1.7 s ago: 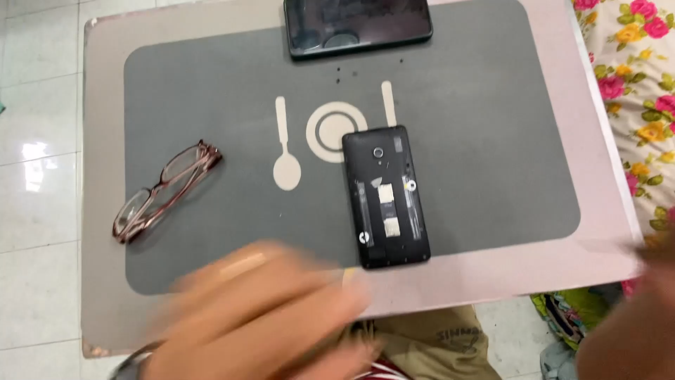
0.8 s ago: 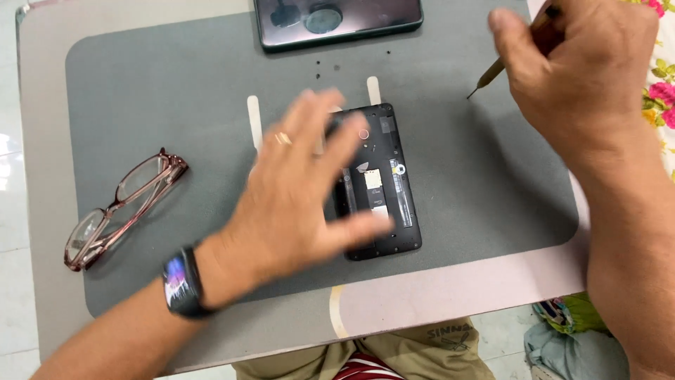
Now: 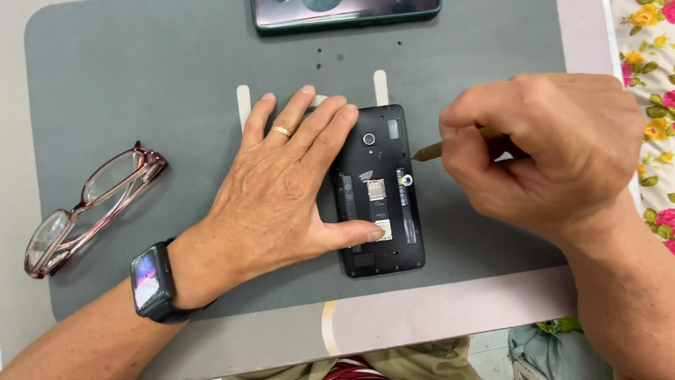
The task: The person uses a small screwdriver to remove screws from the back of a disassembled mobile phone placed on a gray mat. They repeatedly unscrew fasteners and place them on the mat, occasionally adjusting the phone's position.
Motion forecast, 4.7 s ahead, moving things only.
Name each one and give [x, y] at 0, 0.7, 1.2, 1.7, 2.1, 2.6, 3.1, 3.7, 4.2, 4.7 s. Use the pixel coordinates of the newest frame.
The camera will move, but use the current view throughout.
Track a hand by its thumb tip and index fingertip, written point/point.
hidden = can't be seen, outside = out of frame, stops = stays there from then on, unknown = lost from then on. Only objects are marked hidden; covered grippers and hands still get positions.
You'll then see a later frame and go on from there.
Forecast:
small brass screwdriver: [443, 149] [436, 152] [436, 153] [432, 154] [434, 151] [445, 145] [456, 138] [426, 157] [419, 161] [424, 156]
left hand: [376, 237]/[349, 111] [369, 239]/[346, 116] [368, 236]/[345, 119] stops
right hand: [487, 107]/[459, 126] [482, 114]/[451, 136] [466, 129]/[433, 130] [461, 109]/[432, 132] [443, 104]/[437, 129] [441, 107]/[437, 144] [412, 122]/[434, 122] [462, 130]/[423, 128] [437, 126]/[419, 127] [447, 141]/[405, 129]

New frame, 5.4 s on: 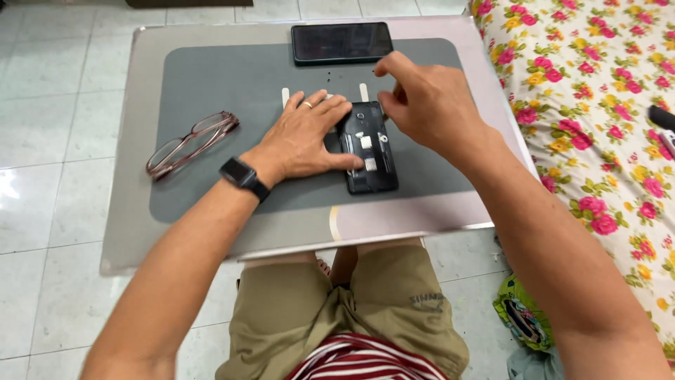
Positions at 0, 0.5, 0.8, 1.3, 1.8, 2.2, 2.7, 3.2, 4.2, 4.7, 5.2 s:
small brass screwdriver: [392, 106] [385, 96] [390, 87] [391, 94] [391, 97] [387, 97] stops
left hand: [361, 164]/[351, 110] [385, 199]/[356, 144] [380, 194]/[356, 149] stops

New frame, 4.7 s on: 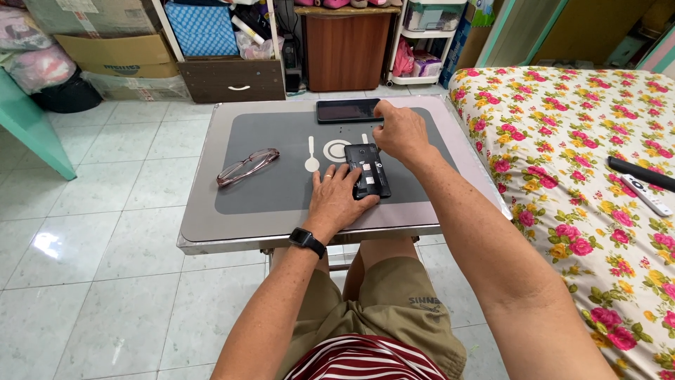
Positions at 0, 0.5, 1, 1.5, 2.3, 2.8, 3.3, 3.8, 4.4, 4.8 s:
right hand: [380, 128]/[377, 116] [380, 128]/[378, 119] [379, 129]/[377, 117] [378, 128]/[377, 117] [380, 130]/[372, 117] [378, 130]/[374, 113] [375, 129]/[371, 114] [377, 129]/[372, 113] [377, 131]/[367, 114] [376, 131]/[363, 117]

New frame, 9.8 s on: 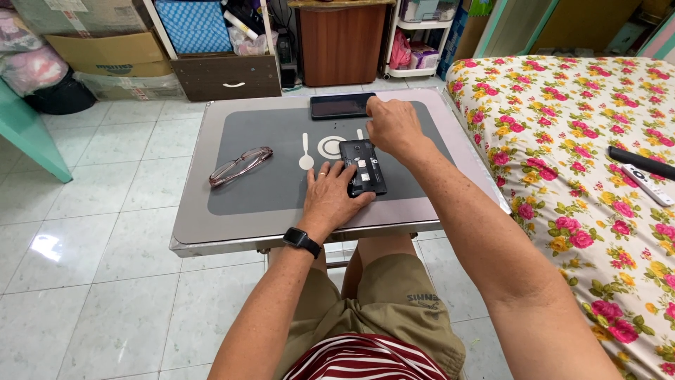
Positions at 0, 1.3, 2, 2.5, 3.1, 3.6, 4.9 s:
small brass screwdriver: hidden [372, 130] [375, 129] [381, 128] [381, 137] [387, 135] [391, 134]
left hand: [374, 194]/[356, 167] [377, 194]/[358, 169] [373, 193]/[359, 171] [352, 171]/[350, 152] [350, 157]/[351, 145] stops
right hand: [373, 123]/[372, 114] [371, 122]/[368, 115] [375, 117]/[372, 115] [380, 125]/[369, 117] [379, 128]/[374, 127] [387, 132]/[379, 127] [382, 136]/[381, 125]

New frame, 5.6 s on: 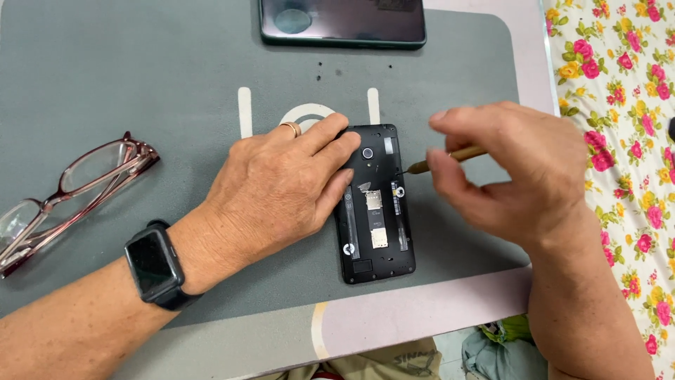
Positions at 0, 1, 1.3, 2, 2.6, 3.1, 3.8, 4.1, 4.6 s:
small brass screwdriver: [456, 157] [452, 159] [452, 155] [455, 162] [459, 161] [452, 164] [455, 160] [468, 154] [486, 54]
right hand: [437, 140]/[438, 125] [424, 146]/[428, 128] [443, 144]/[429, 120] [440, 148]/[435, 129] [431, 140]/[443, 127] [448, 152]/[435, 132] [448, 153]/[436, 130] [456, 145]/[462, 115] [487, 47]/outside

